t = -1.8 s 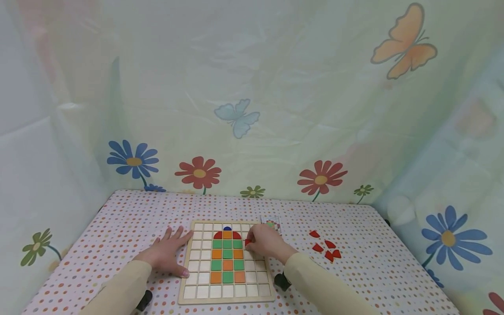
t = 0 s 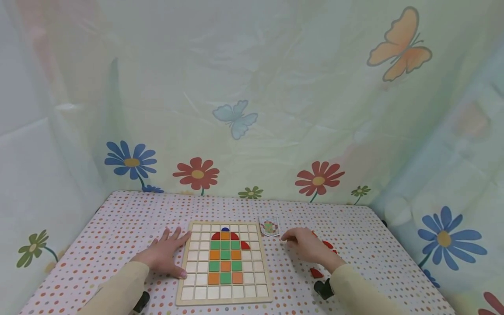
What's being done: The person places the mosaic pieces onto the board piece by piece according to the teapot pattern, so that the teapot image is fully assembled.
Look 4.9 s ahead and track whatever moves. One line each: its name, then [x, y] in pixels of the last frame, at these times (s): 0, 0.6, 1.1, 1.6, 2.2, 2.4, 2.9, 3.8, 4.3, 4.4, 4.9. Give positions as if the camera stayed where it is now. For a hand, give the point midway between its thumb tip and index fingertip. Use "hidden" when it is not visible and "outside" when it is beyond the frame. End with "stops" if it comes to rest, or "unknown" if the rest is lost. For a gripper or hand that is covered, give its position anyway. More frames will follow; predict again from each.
red quarter-circle mosaic piece: [315, 249] [315, 249] [315, 247] [314, 246] [311, 249] [310, 248] [309, 248] [275, 246] [257, 252] stops
right hand: [296, 243] [327, 244] [325, 250] [320, 250] [320, 254] [320, 252] [320, 252] [286, 249] [268, 256] stops

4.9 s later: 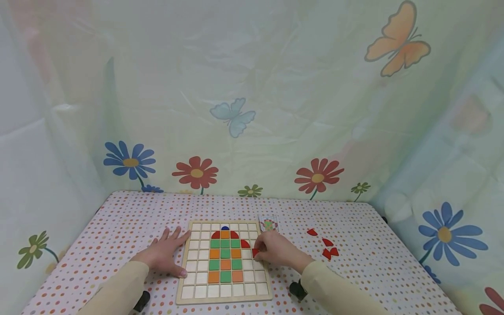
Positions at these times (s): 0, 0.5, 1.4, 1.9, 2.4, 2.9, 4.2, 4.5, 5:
red quarter-circle mosaic piece: [316, 271] [316, 271] [316, 271] [316, 272] [307, 268] [306, 269] [260, 264] stops
right hand: [266, 255] [271, 254] [315, 261] [322, 274] [318, 273] [316, 272] [271, 268] stops

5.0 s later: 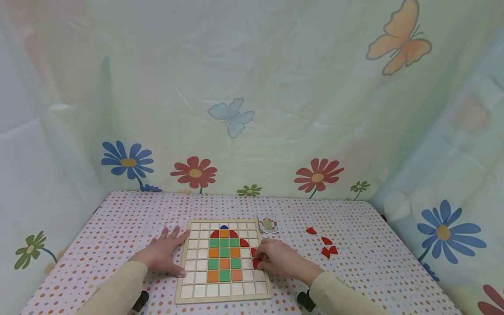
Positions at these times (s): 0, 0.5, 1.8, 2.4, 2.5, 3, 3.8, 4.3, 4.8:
red quarter-circle mosaic piece: [326, 252] [326, 252] [326, 252] [325, 252] [325, 252] [321, 253] [291, 257] [263, 266] [249, 273]
right hand: [267, 265] [268, 263] [329, 243] [336, 253] [335, 253] [330, 256] [299, 262] [272, 272] [258, 277]

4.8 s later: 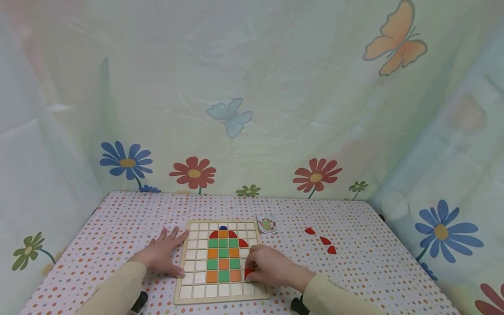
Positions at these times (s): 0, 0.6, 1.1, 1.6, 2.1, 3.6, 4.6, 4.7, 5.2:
red quarter-circle mosaic piece: [310, 231] [310, 231] [310, 231] [310, 231] [310, 231] [310, 230] [304, 235] [303, 234] [275, 233]
right hand: [257, 277] [255, 277] [261, 275] [259, 274] [270, 268] [321, 233] [316, 239] [315, 239] [287, 238]

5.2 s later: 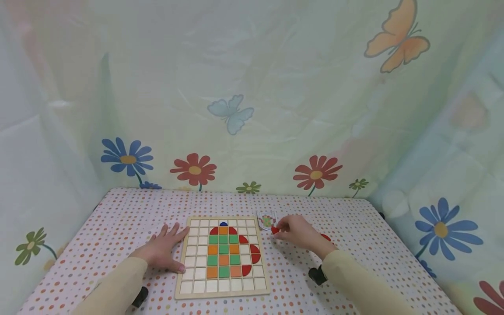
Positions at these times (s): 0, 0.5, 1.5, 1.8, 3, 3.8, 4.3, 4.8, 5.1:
red quarter-circle mosaic piece: [275, 230] [229, 238] [191, 248] stops
right hand: [286, 235] [240, 243] [205, 251] [205, 254] [205, 250] [237, 231] [304, 223] [332, 231] [335, 237]

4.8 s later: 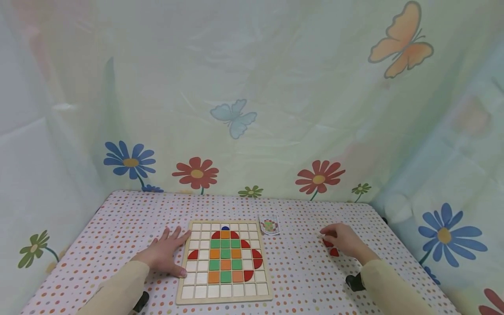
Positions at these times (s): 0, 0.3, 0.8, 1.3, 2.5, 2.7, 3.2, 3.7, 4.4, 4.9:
red quarter-circle mosaic piece: [328, 242] [327, 242] [325, 240] [301, 238] [212, 251] [207, 252] [202, 253] stops
right hand: [335, 236] [338, 242] [335, 242] [311, 241] [223, 255] [219, 256] [215, 257] [214, 254] [222, 251] [275, 243]

